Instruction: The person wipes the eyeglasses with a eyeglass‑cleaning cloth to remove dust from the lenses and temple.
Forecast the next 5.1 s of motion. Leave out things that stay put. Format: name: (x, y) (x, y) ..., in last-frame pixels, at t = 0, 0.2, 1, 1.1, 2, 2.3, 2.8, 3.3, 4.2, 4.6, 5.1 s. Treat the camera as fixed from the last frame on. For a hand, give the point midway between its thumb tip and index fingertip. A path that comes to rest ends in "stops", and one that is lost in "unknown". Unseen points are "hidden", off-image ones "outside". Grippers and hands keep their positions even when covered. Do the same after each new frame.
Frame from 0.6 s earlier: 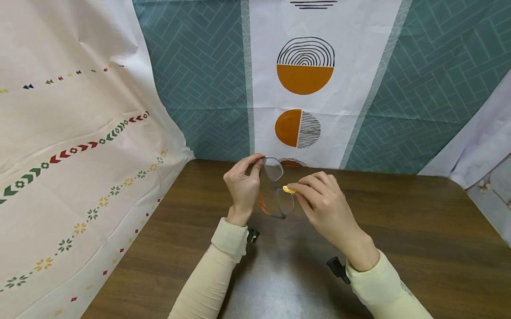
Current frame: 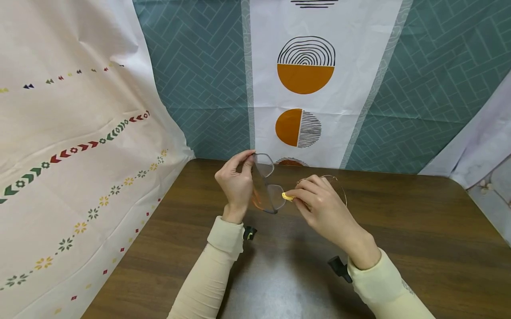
gray eyeglasses with orange temples: (266, 182) (264, 181) (276, 176) (278, 172) (283, 162) (284, 161) (293, 162) (302, 165) (305, 172) (300, 183) (303, 187)
yellow cleaning cloth: (287, 197) (285, 200) (306, 203) (309, 197) (304, 179) (305, 170) (312, 167) (319, 173) (328, 172) (323, 173) (322, 168)
left hand: (252, 152) (249, 151) (255, 153) (255, 153) (257, 152) (260, 153) (268, 155) (278, 160) (289, 170) (296, 184) (301, 189)
right hand: (288, 198) (285, 202) (298, 195) (306, 188) (312, 178) (311, 173) (317, 166) (324, 168) (328, 167) (319, 171) (320, 166)

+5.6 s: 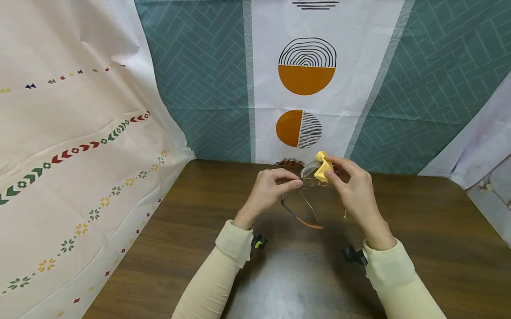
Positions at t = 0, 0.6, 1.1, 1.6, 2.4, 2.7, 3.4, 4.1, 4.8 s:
gray eyeglasses with orange temples: (302, 182) (307, 187) (301, 179) (291, 169) (286, 164) (285, 162) (285, 161) (303, 181) (307, 183)
yellow cleaning cloth: (323, 167) (324, 163) (328, 164) (333, 162) (333, 163) (337, 162) (346, 162) (326, 161) (327, 162)
left hand: (300, 183) (306, 191) (301, 181) (288, 170) (282, 164) (281, 163) (282, 162) (302, 184) (305, 186)
right hand: (324, 165) (324, 167) (329, 165) (334, 164) (335, 163) (338, 162) (346, 161) (327, 163) (329, 163)

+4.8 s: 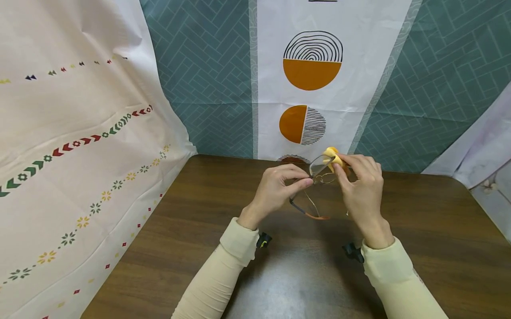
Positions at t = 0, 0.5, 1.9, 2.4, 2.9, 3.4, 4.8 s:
gray eyeglasses with orange temples: (311, 179) (307, 175) (290, 158) (287, 156) (284, 154) (281, 152) (286, 156)
yellow cleaning cloth: (332, 159) (334, 159) (342, 156) (345, 155) (346, 156) (349, 156) (313, 183)
left hand: (310, 182) (306, 176) (286, 160) (283, 157) (280, 154) (276, 152) (283, 157)
right hand: (334, 159) (335, 159) (345, 157) (346, 155) (347, 156) (351, 155) (313, 183)

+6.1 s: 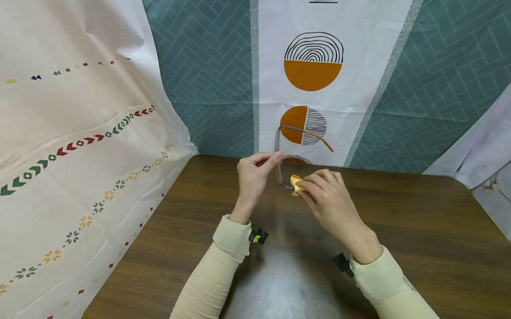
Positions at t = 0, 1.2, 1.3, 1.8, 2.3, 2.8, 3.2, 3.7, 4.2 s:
gray eyeglasses with orange temples: (281, 155) (267, 152) (266, 151) (266, 150) (267, 151) (279, 154) (286, 157) (281, 156) (267, 151)
yellow cleaning cloth: (297, 184) (314, 180) (315, 180) (322, 177) (332, 173) (303, 181) (293, 187) (294, 186) (306, 182)
left hand: (279, 154) (264, 150) (263, 150) (262, 149) (264, 150) (277, 155) (285, 158) (280, 156) (264, 149)
right hand: (296, 190) (316, 185) (317, 185) (325, 182) (334, 176) (304, 186) (291, 191) (294, 191) (306, 186)

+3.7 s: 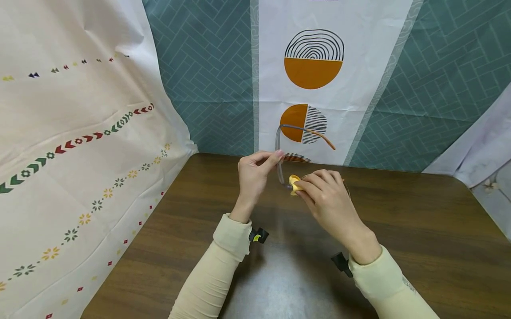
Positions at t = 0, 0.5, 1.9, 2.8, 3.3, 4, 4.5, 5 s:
gray eyeglasses with orange temples: (281, 154) (267, 149) (269, 148) (274, 152) (291, 160) (298, 167) (303, 174) (302, 170)
yellow cleaning cloth: (295, 184) (306, 180) (331, 171) (333, 165) (318, 161) (313, 168) (316, 171) (313, 165)
left hand: (280, 154) (264, 148) (266, 148) (271, 150) (286, 159) (294, 165) (300, 172) (299, 170)
right hand: (295, 189) (307, 185) (332, 178) (336, 169) (318, 167) (320, 166) (322, 165) (311, 167)

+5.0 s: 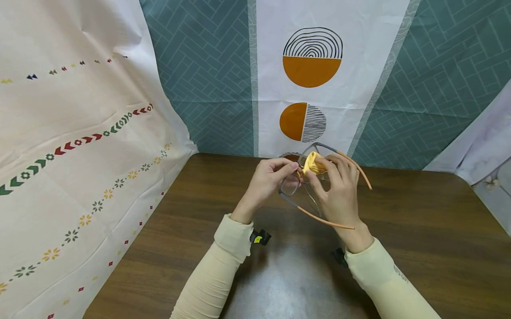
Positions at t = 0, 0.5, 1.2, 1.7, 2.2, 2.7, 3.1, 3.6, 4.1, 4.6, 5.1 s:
yellow cleaning cloth: (312, 164) (317, 162) (314, 163) (310, 166) (310, 166) (313, 165) (323, 160) (319, 162) (318, 166) (320, 162) (313, 171)
right hand: (310, 166) (315, 166) (315, 166) (310, 171) (309, 170) (313, 168) (324, 164) (319, 165) (318, 166) (320, 166) (312, 172)

